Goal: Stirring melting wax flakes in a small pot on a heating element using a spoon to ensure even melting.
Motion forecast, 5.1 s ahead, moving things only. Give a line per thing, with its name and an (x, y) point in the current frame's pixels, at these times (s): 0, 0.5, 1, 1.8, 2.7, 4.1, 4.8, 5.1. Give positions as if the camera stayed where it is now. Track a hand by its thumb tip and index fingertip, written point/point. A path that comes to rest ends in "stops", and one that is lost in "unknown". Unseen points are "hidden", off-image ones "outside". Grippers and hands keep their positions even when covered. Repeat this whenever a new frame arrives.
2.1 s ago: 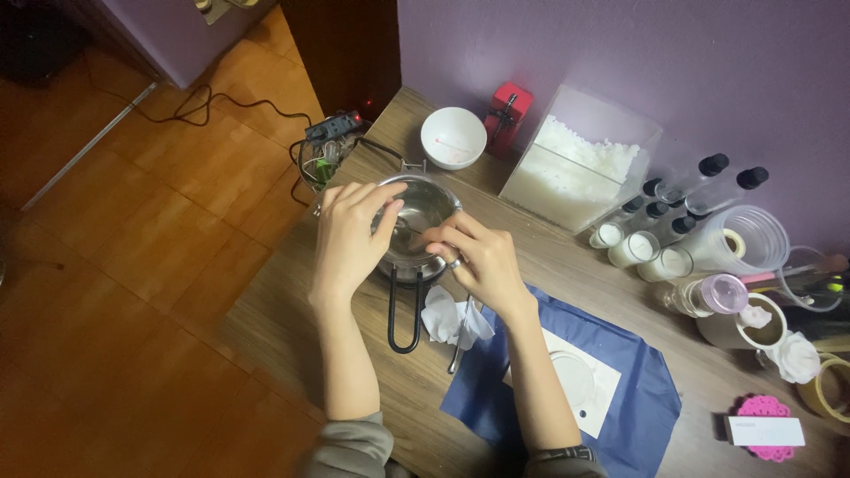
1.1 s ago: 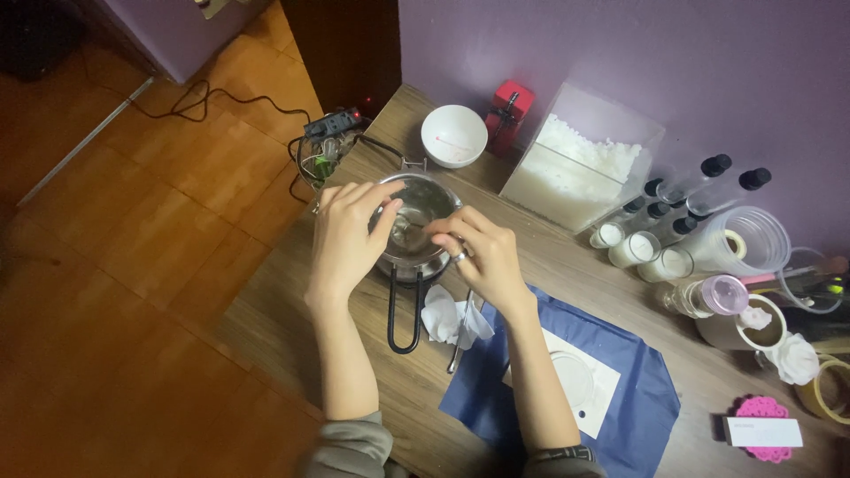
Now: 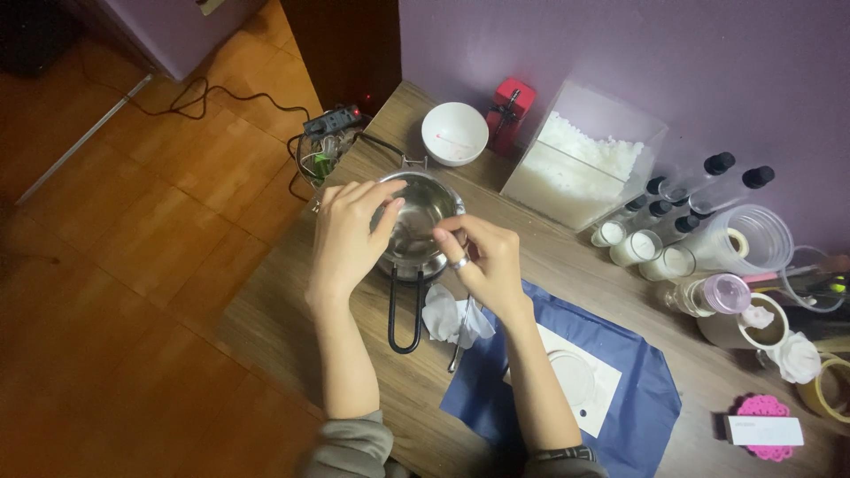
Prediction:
metal spoon: (429, 238) (448, 210) (443, 213) (450, 216) (449, 224) (439, 217) (448, 207) (439, 215)
right hand: (435, 231)/(434, 233) (459, 217)/(451, 212) (451, 226)/(447, 227) (489, 200)/(472, 209) (474, 200)/(460, 216) (471, 198)/(458, 209) (479, 198)/(464, 203) (470, 197)/(455, 206)

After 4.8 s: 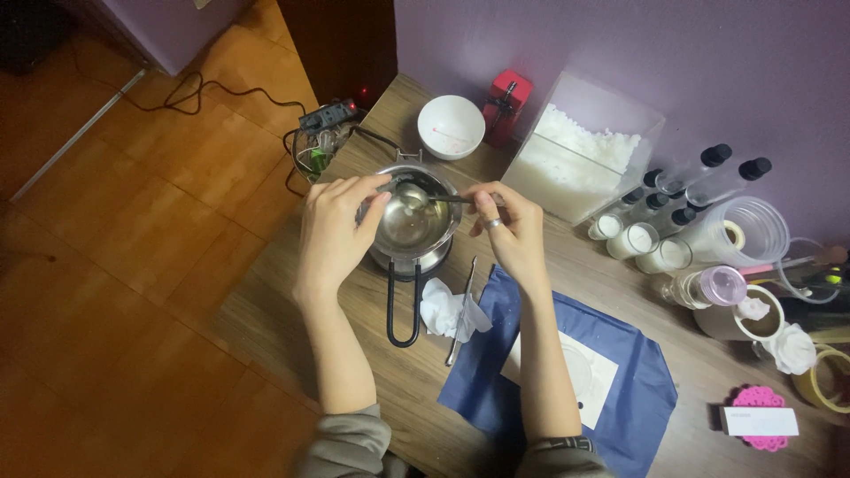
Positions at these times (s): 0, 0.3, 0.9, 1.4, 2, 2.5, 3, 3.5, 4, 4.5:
left hand: (389, 196)/(391, 183) (389, 195)/(391, 184) (388, 196)/(388, 183) (389, 198)/(391, 184) (389, 198)/(390, 184) (388, 196)/(390, 183) (383, 194)/(387, 179) (375, 187)/(381, 171) stops
right hand: (479, 190)/(464, 195) (470, 188)/(455, 198) (489, 192)/(473, 201) (482, 199)/(471, 206) (462, 204)/(463, 185) (482, 194)/(477, 183) (486, 193)/(473, 190) (494, 190)/(482, 187) (499, 189)/(489, 187) (511, 192)/(503, 191)

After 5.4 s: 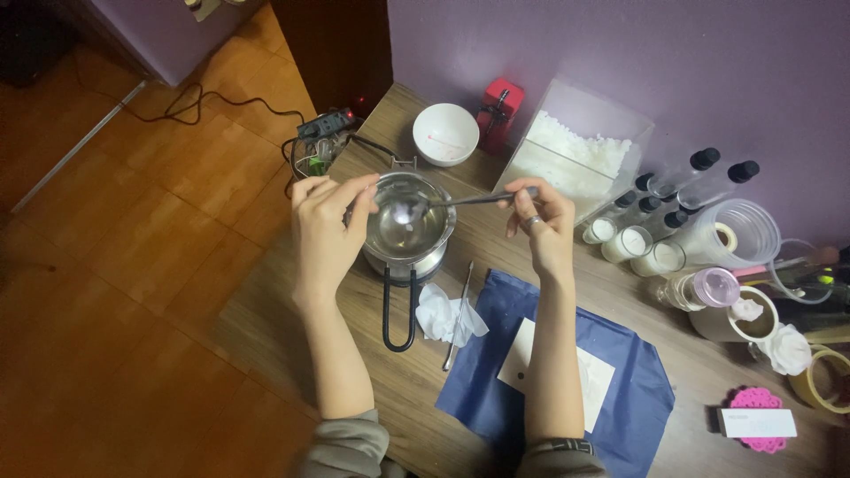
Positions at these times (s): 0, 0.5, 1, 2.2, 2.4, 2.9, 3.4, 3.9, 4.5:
left hand: (370, 192)/(380, 185) (413, 200)/(400, 183) (416, 207)/(404, 201) (416, 206)/(402, 200) (415, 208)/(402, 202) (402, 205)/(400, 198) (395, 197)/(395, 199) (384, 195)/(394, 195) (394, 199)/(390, 200)
right hand: (518, 189)/(507, 188) (520, 186)/(510, 185) (513, 194)/(503, 192) (514, 196)/(503, 195) (514, 195)/(503, 196) (512, 196)/(502, 195) (523, 191)/(511, 191) (538, 184)/(523, 183) (540, 186)/(528, 184)

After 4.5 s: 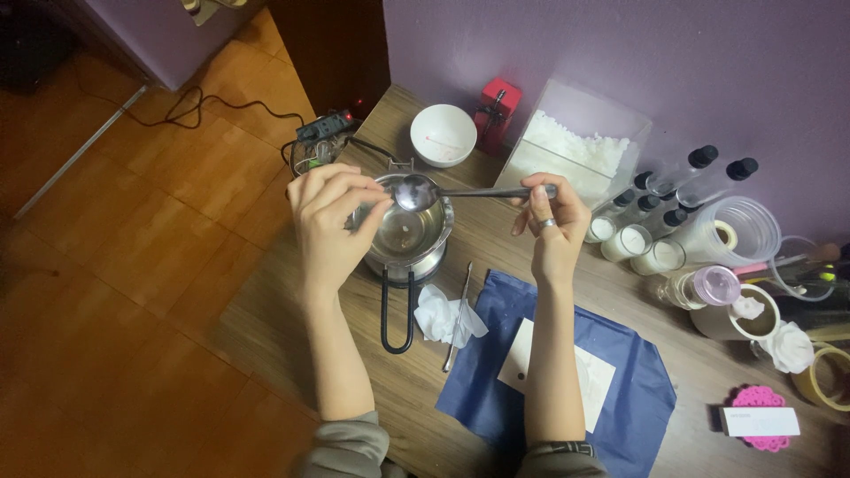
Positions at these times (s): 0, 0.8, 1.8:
metal spoon: (474, 193) (479, 189) (463, 205)
right hand: (538, 186)/(526, 184) (539, 191)/(526, 189) (503, 207)/(490, 207)

